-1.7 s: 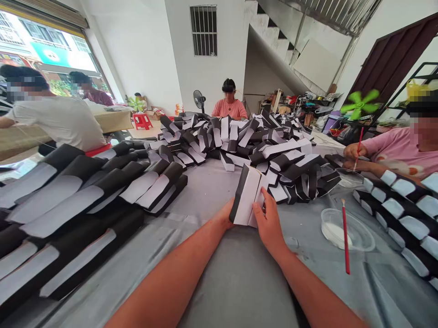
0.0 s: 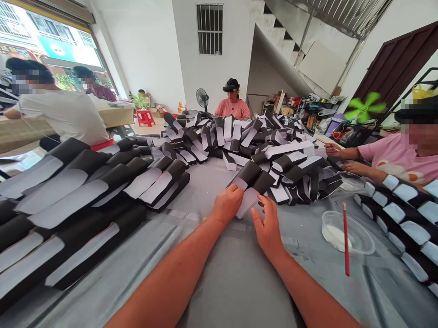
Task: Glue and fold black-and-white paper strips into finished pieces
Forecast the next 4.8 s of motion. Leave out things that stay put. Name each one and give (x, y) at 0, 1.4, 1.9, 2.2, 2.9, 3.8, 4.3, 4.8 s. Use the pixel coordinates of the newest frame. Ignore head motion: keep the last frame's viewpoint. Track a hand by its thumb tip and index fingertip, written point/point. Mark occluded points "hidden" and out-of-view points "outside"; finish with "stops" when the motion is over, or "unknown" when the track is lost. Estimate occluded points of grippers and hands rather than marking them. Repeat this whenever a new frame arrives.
pair of black-and-white paper slippers: (250, 186) (247, 195) (244, 200) stops
left hand: (239, 192)/(240, 199) (241, 200)/(243, 203) (237, 204)/(239, 205) stops
right hand: (254, 209)/(256, 195) (257, 206)/(257, 196) (252, 209)/(252, 201) (251, 212)/(249, 204) (246, 215)/(240, 211) (234, 230)/(229, 224) (235, 227)/(229, 223) (238, 225)/(234, 227)

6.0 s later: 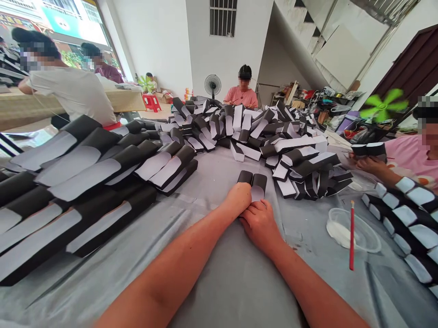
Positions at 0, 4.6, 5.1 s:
right hand: (242, 214)/(239, 217) (276, 196)/(268, 194) (276, 195)/(267, 193)

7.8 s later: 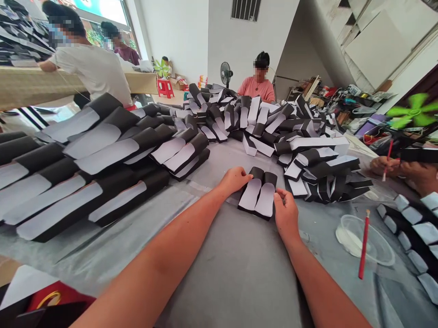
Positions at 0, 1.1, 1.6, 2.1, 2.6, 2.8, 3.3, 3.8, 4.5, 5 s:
left hand: (252, 176)/(247, 179) (254, 182)/(246, 181) stops
right hand: (276, 193)/(275, 190) (278, 191)/(276, 192) (275, 196)/(281, 192) (277, 199)/(279, 193) (279, 200)/(277, 193) (264, 205)/(262, 204) (265, 212)/(256, 200) (267, 210)/(258, 199) (255, 212)/(251, 211) (256, 211)/(251, 212)

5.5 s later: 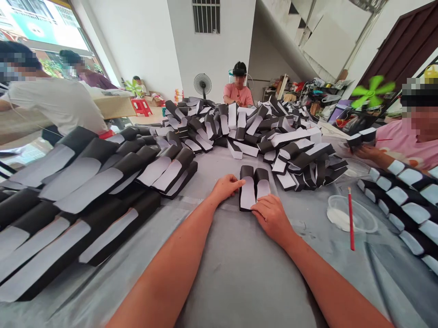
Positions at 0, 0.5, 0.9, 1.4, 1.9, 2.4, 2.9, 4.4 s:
pair of black-and-white paper slippers: (255, 188) (257, 182) (257, 183) (258, 185) (258, 185) (264, 188) (274, 180) (266, 201)
left hand: (245, 181)/(238, 185) (245, 169)/(259, 183) (245, 173)/(256, 183) (247, 174)/(258, 186) (247, 175)/(258, 187) (257, 181)/(261, 188) (275, 185)/(278, 178) (236, 172)/(241, 178)
right hand: (254, 209)/(250, 211) (255, 208)/(249, 210) (252, 211)/(247, 213) (251, 214)/(248, 217) (252, 214)/(248, 214) (257, 205)/(258, 203) (271, 196)/(275, 188) (267, 203)/(267, 211)

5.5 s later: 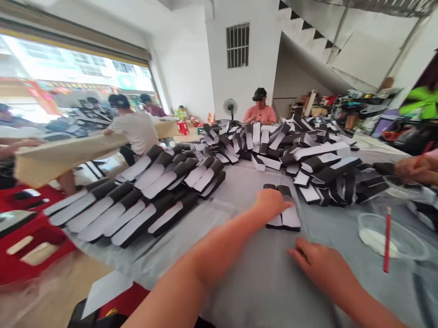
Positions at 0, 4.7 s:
left hand: (289, 203)/(279, 206) (202, 131)/(205, 113)
right hand: (289, 247)/(295, 256) (253, 279)/(249, 284)

